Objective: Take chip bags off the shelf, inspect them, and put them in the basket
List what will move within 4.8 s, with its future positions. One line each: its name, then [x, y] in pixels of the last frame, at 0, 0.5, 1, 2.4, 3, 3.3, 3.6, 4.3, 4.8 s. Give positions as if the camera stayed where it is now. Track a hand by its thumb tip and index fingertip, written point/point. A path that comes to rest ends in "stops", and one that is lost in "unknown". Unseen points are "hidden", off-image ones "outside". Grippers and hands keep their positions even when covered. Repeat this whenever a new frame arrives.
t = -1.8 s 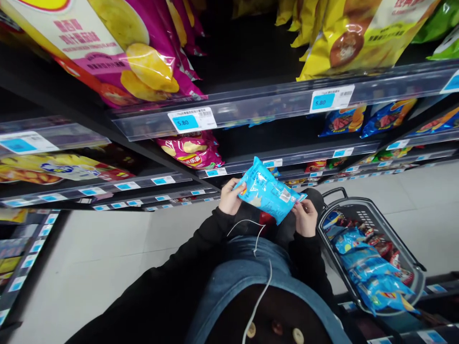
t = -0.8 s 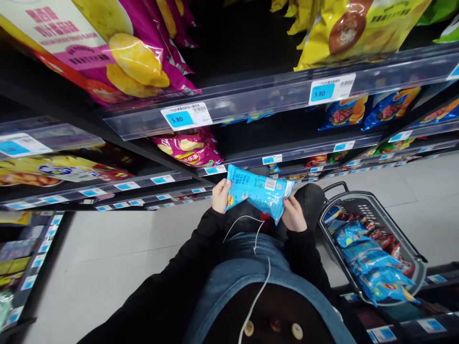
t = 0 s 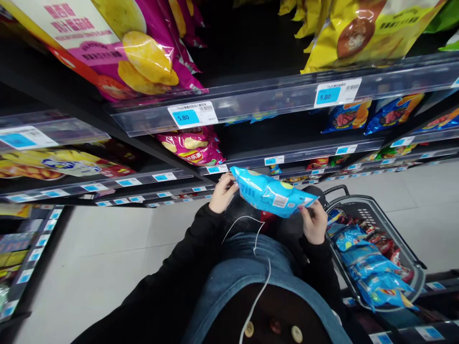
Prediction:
light blue Lay's chip bag: [271, 193] [261, 206] [271, 197] [255, 195] [250, 201] [245, 200] [246, 203] [244, 199] [250, 200]
left hand: [239, 184]/[238, 183] [234, 171]/[240, 177] [246, 183]/[247, 174] [229, 181]/[233, 176] [240, 202]/[235, 190] [243, 203]/[237, 193] [245, 204]/[241, 194] [239, 198]/[241, 188] [245, 199]/[239, 199]
right hand: [299, 207]/[298, 208] [289, 231]/[279, 228] [297, 216]/[300, 214] [284, 216]/[275, 212] [265, 207]/[268, 201] [246, 202]/[244, 195] [248, 201]/[245, 198] [252, 192]/[263, 177] [256, 185]/[260, 180]

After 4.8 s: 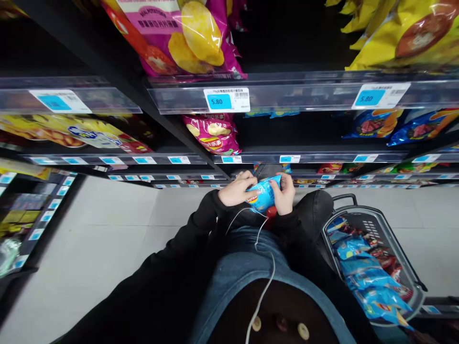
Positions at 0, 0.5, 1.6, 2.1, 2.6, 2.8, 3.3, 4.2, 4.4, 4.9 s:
light blue Lay's chip bag: [264, 193] [258, 194] [257, 200] [249, 196] [250, 198] [250, 198] [252, 197] [260, 198] stops
left hand: [260, 191]/[254, 190] [258, 188]/[255, 191] [262, 194]/[253, 200] [241, 184]/[232, 190] [235, 186]/[229, 191] [236, 188]/[235, 184] [243, 191]/[244, 186] [272, 204]/[274, 200] stops
right hand: [272, 179]/[276, 175] [260, 194]/[259, 185] [262, 194]/[263, 199] [261, 202]/[262, 204] [271, 207]/[269, 206] [270, 208]/[269, 208] [271, 205]/[272, 206] [273, 208]/[275, 211] [275, 209]/[276, 211] [274, 206]/[275, 207]

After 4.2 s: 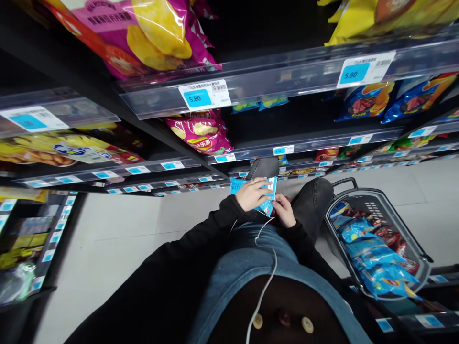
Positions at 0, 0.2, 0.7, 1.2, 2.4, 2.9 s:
right hand: [272, 201]/[274, 204] [273, 202]/[275, 204] [272, 199]/[273, 200] [274, 200]/[274, 201] [279, 193]/[278, 195] [280, 192]/[278, 195]

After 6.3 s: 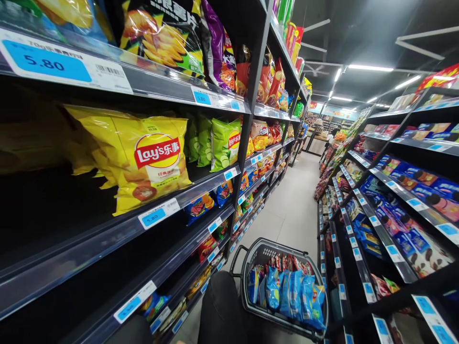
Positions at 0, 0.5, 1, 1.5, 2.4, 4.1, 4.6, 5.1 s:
light blue Lay's chip bag: hidden outside outside outside outside hidden [290, 283] [292, 284]

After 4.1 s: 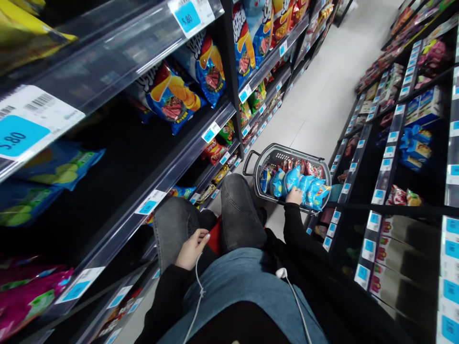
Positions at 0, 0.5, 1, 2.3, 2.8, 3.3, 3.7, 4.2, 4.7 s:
light blue Lay's chip bag: [63, 164] hidden hidden [168, 266] [178, 265] [172, 261] [162, 276] [154, 267] [148, 277]
left hand: [209, 235]/[208, 234] [142, 226]/[139, 222] unknown

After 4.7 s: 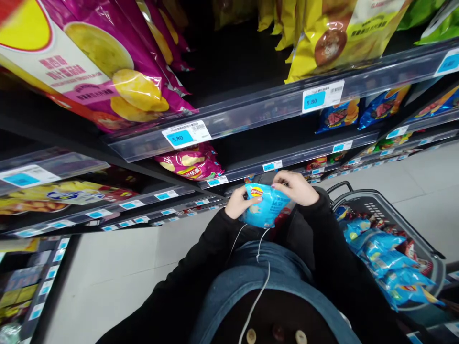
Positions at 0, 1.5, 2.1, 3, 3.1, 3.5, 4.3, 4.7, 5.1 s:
light blue Lay's chip bag: [264, 204] [250, 209] [250, 212] [250, 216] [252, 216] [254, 216] [256, 215] [258, 214] [261, 215]
left hand: [262, 199]/[259, 192] [248, 211]/[248, 203] [251, 211]/[251, 208] [230, 205]/[229, 210] [230, 207]/[229, 208] [268, 229]/[275, 218] [272, 226]/[275, 218] [270, 223]/[273, 213] [274, 224]/[276, 209]
right hand: [274, 185]/[278, 187] [251, 209]/[251, 203] [257, 205]/[257, 208] [266, 226]/[268, 214] [270, 225]/[274, 210] [277, 212]/[280, 206] [275, 213]/[279, 217] [276, 214]/[278, 216] [279, 220]/[276, 217]

